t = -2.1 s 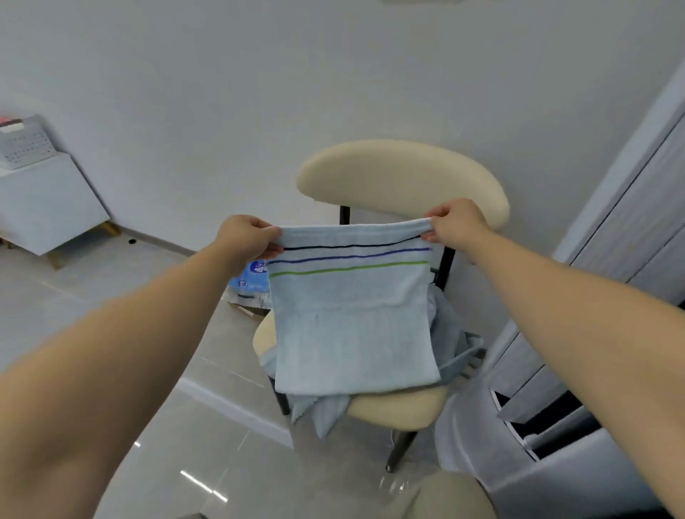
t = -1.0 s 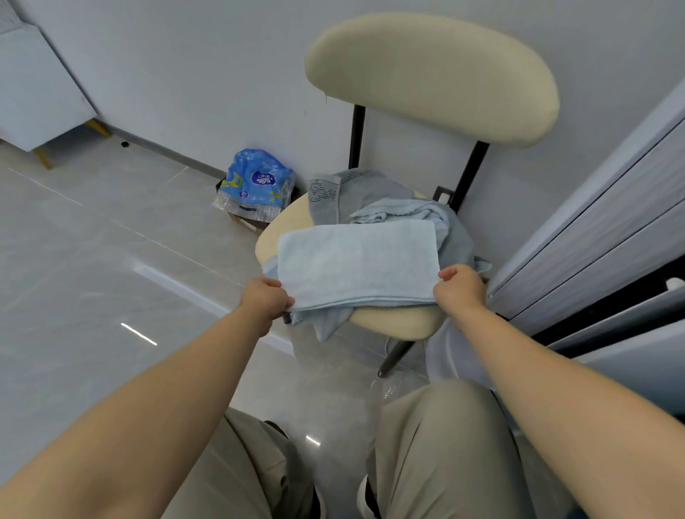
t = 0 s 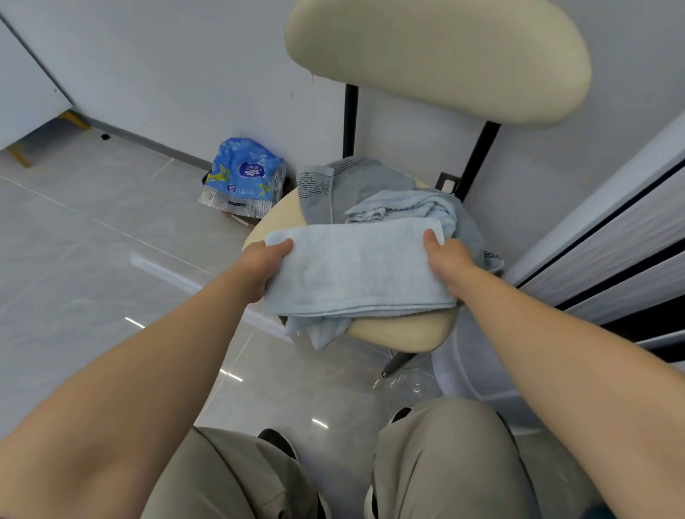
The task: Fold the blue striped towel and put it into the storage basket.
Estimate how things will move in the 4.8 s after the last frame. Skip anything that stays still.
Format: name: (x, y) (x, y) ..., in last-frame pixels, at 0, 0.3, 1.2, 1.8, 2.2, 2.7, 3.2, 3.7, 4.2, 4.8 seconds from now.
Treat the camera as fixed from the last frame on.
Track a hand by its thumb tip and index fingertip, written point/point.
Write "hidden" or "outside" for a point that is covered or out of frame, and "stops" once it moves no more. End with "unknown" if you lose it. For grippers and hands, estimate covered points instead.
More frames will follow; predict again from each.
pale blue towel with colored border lines: (359, 268) (355, 259) (306, 323) (284, 319) (257, 413) outside (174, 381) outside hidden hidden
left hand: (293, 239)/(286, 250) (271, 229)/(273, 231) (332, 200)/(323, 239) (281, 279)/(287, 120) (245, 295)/(272, 275) outside (72, 290)/(67, 275) outside unknown
right hand: (430, 227)/(433, 248) (451, 212)/(449, 224) (335, 263)/(300, 243) (330, 258)/(378, 250) (287, 327)/(338, 303) unknown

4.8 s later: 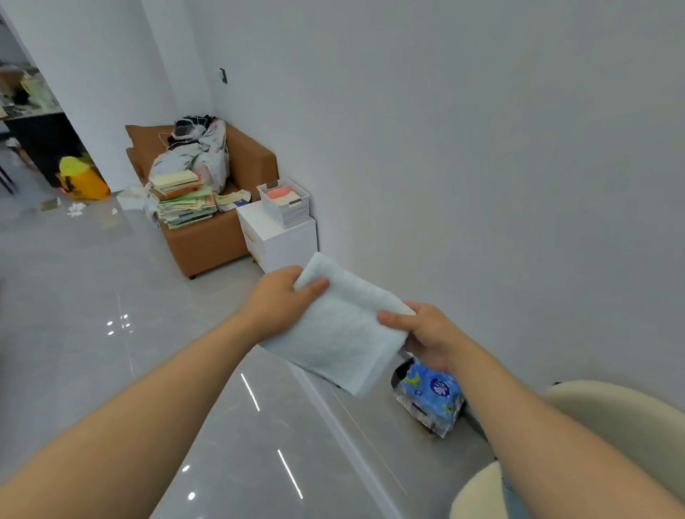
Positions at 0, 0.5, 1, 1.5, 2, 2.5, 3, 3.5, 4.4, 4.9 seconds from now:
pale blue towel with colored border lines: (340, 324) (299, 243) (269, 187) (265, 166) (280, 166) (284, 185) (280, 165) hidden hidden hidden
left hand: (327, 275)/(313, 291) (291, 212)/(289, 226) (258, 177)/(263, 176) (257, 167)/(263, 169) (269, 169)/(282, 170) (274, 195)/(286, 194) (283, 176)/(291, 178) (289, 201)/(290, 198) (424, 422)/(428, 433) outside
right hand: (378, 318)/(375, 314) (320, 239)/(309, 251) (287, 185)/(287, 197) (277, 174)/(278, 176) (284, 179)/(296, 179) (283, 199)/(296, 198) (281, 179)/(285, 183) (274, 212)/(278, 212) (394, 482)/(389, 475) outside

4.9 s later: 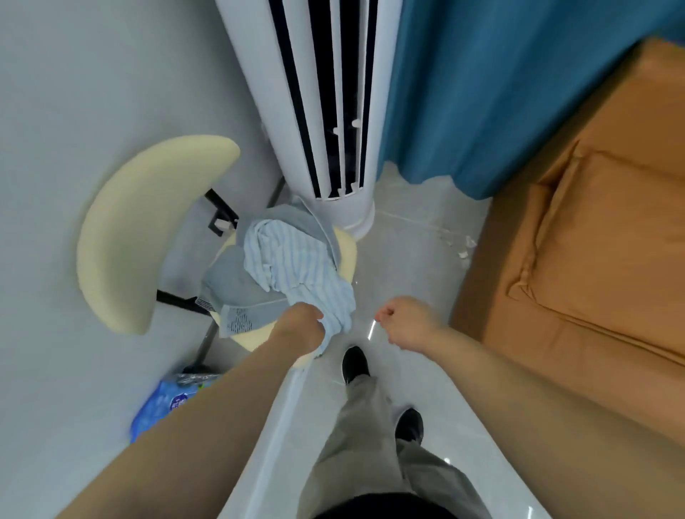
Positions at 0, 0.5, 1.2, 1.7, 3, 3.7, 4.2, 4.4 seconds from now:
blue striped towel with scalloped edges: (300, 270) (297, 267) (303, 265) (276, 260) (230, 299) (225, 281) (268, 266) (303, 271)
left hand: (315, 320)/(317, 310) (311, 299)/(313, 276) (257, 205)/(268, 204) (161, 153)/(167, 187) (324, 417)/(280, 434) (263, 221)/(187, 277) (313, 266)/(297, 275) (341, 256)/(331, 260)
right hand: (385, 318)/(387, 327) (358, 286)/(357, 293) (313, 242)/(310, 222) (265, 209)/(277, 210) unknown

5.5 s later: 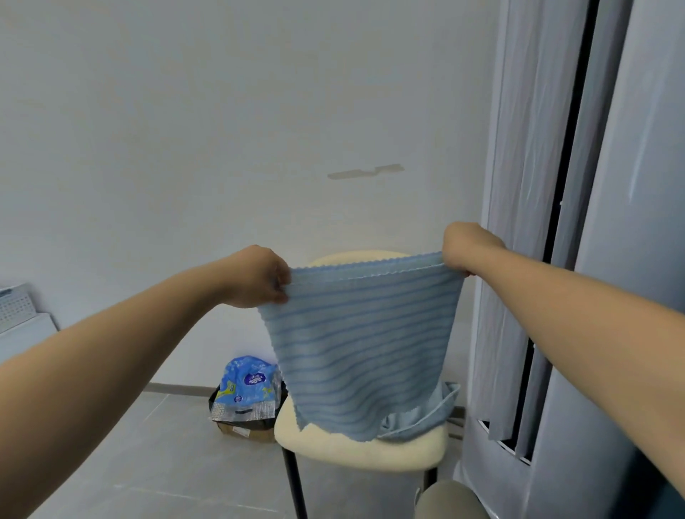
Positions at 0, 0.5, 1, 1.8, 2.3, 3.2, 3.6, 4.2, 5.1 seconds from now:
blue striped towel with scalloped edges: (362, 342) (355, 342) (354, 345) (342, 346) (355, 342) (356, 332) (363, 317) (366, 320) (366, 345)
left hand: (284, 296)/(278, 290) (289, 277)/(270, 283) (292, 271)/(278, 277) (343, 254)/(331, 253) (341, 291)/(337, 284) (318, 294)/(335, 281) (304, 301)/(319, 306) (277, 282)/(279, 281) (251, 280)/(259, 274)
right hand: (463, 263)/(460, 262) (452, 273)/(445, 276) (454, 284)/(449, 293) (359, 288)/(349, 266) (355, 263)/(357, 255) (392, 231)/(377, 231) (420, 222)/(403, 222) (437, 239)/(431, 243) (460, 277)/(455, 274)

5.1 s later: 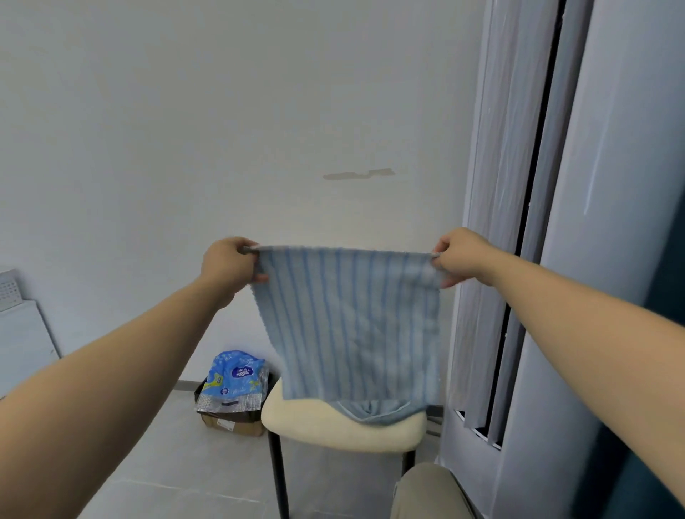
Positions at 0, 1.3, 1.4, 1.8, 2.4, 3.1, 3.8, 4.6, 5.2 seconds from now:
blue striped towel with scalloped edges: (353, 323) (339, 289) (339, 305) (339, 410) (340, 400) (342, 404) (336, 390) (336, 450) (336, 429)
left hand: (251, 260)/(259, 256) (265, 265)/(269, 264) (266, 286)/(269, 284) (261, 419)/(264, 421) (273, 380)/(275, 385) (286, 391)/(287, 386) (277, 377)/(277, 370) (268, 437)/(272, 431) (263, 410)/(260, 412)
right hand: (439, 265)/(435, 262) (414, 266)/(408, 266) (415, 285)/(408, 289) (422, 396)/(418, 401) (397, 365)/(395, 368) (385, 376)/(384, 375) (396, 363)/(384, 362) (428, 436)/(402, 431) (403, 404)/(407, 411)

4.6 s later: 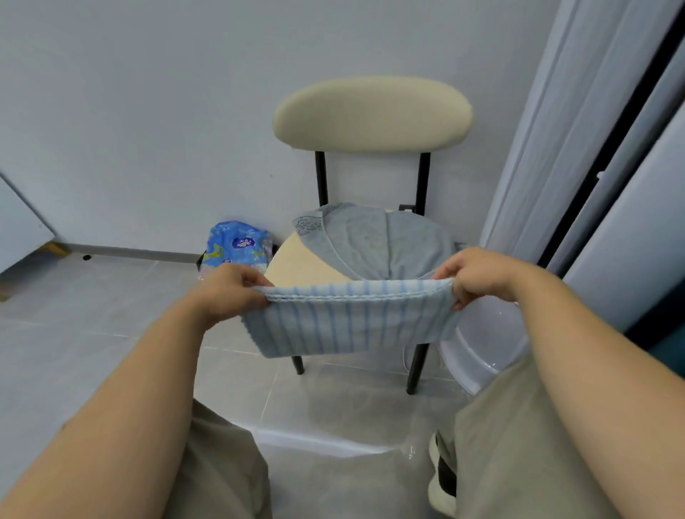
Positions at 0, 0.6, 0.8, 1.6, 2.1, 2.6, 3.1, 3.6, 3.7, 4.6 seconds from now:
blue striped towel with scalloped edges: (351, 316) (351, 293) (346, 312) (353, 215) (358, 262) (361, 260) (365, 254) (352, 250) (350, 250) (330, 240)
left hand: (267, 302)/(271, 296) (257, 272)/(255, 275) (265, 299)/(256, 303) (272, 214)/(267, 213) (297, 277)/(292, 269) (287, 265)/(303, 250) (307, 246)/(311, 233) (340, 247)/(339, 203) (340, 248)/(336, 202) (319, 221)/(312, 184)
right hand: (467, 301)/(434, 296) (437, 265)/(443, 273) (430, 273)/(438, 280) (443, 203)/(434, 201) (430, 259)/(428, 258) (434, 256)/(428, 245) (431, 244)/(410, 229) (362, 234)/(358, 197) (356, 236)/(350, 196) (359, 222)/(365, 224)

